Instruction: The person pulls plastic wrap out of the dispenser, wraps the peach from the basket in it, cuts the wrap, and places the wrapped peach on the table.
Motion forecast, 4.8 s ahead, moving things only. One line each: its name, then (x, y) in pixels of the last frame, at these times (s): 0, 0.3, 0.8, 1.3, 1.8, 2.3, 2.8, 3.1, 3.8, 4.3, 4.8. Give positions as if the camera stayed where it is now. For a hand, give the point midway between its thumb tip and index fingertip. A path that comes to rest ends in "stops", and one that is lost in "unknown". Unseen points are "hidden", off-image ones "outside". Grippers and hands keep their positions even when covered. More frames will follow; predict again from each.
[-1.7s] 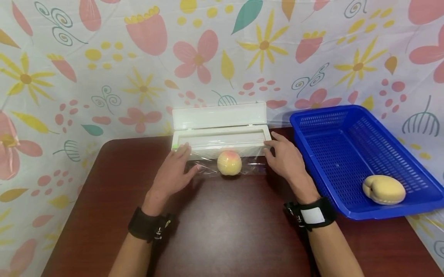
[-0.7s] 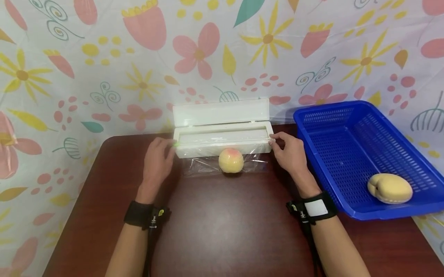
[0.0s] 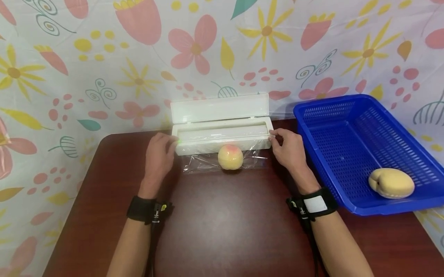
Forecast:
green slide cutter: (176, 142) (178, 143) (180, 143) (182, 143) (187, 141) (191, 140) (193, 143) hidden hidden hidden hidden
left hand: (183, 141) (185, 141) (187, 142) (188, 142) (190, 140) (192, 141) (199, 144) (203, 143) (215, 142) (226, 141) (233, 139)

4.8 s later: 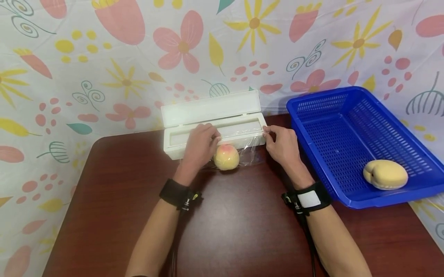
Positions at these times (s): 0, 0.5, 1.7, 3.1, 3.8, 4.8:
clear plastic wrap sheet: (244, 153) (244, 153) (244, 153) (244, 153) (244, 153) (210, 169)
left hand: (226, 137) (242, 135) (263, 132) (269, 127) (205, 156) (199, 169)
right hand: (271, 130) (271, 130) (271, 130) (273, 132) (275, 134) (262, 142)

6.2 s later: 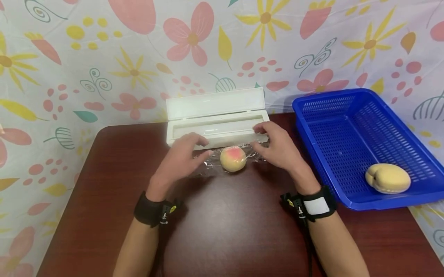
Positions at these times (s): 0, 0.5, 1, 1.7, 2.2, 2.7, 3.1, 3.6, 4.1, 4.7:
clear plastic wrap sheet: (214, 162) (219, 163) (219, 164) (217, 164) (217, 170) (218, 170) (217, 171) (217, 171) (219, 173) (219, 164)
left hand: (215, 149) (229, 154) (231, 154) (227, 155) (224, 162) (224, 164) (225, 164) (224, 165) (229, 160) (235, 166)
right hand: (261, 137) (247, 148) (248, 151) (249, 150) (252, 153) (254, 155) (253, 157) (252, 153) (241, 155) (236, 167)

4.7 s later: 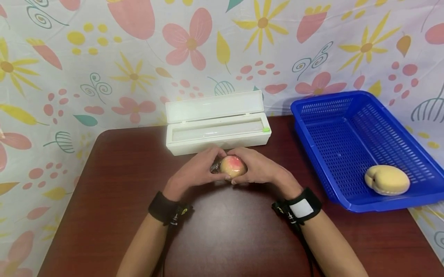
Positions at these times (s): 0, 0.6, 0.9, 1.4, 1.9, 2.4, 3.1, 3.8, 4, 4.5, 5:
yellow-pink peach: (233, 167) (232, 167) (232, 167) (235, 163) (241, 155) (246, 146) (238, 152) stops
clear plastic wrap sheet: (218, 167) (217, 167) (217, 167) (214, 165) (216, 156) (220, 142) (215, 146) (214, 149) (213, 149) (215, 150) (219, 149)
left hand: (234, 168) (234, 169) (234, 168) (216, 144) (193, 129) (200, 133) (212, 135) (210, 136) (209, 135) (215, 134) (227, 143)
right hand: (235, 170) (236, 172) (236, 171) (238, 166) (243, 158) (248, 148) (241, 155) stops

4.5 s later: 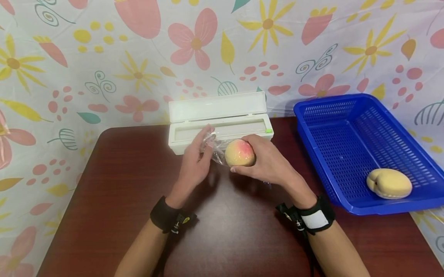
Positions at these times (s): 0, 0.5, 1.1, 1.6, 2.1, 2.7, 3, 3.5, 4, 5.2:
yellow-pink peach: (239, 154) (239, 154) (239, 155) (239, 155) (240, 151) (238, 148) (236, 150) (234, 153) (233, 154) (230, 162)
clear plastic wrap sheet: (217, 149) (222, 149) (223, 155) (223, 158) (219, 151) (218, 143) (218, 145) (218, 150) (221, 152) (228, 161)
left hand: (217, 134) (230, 143) (226, 145) (227, 148) (219, 143) (223, 137) (225, 141) (224, 138) (226, 140) (234, 146)
right hand: (242, 156) (242, 156) (242, 158) (242, 158) (243, 153) (242, 150) (239, 152) (238, 155) (236, 157) (231, 163)

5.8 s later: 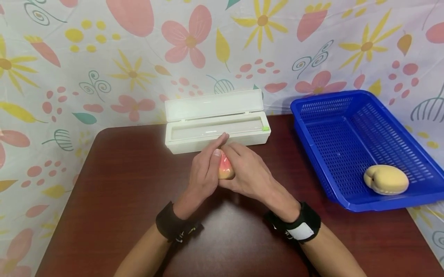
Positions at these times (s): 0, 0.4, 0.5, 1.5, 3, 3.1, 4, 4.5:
yellow-pink peach: (224, 165) (223, 166) (223, 167) (222, 165) (221, 159) (221, 159) (217, 156) (210, 151)
clear plastic wrap sheet: (223, 165) (222, 165) (222, 166) (221, 164) (220, 159) (220, 159) (226, 157) (226, 151)
left hand: (229, 142) (227, 143) (227, 143) (225, 143) (220, 139) (224, 141) (223, 147) (212, 142)
right hand: (225, 165) (224, 164) (224, 165) (222, 164) (224, 161) (224, 161) (229, 156) (250, 133)

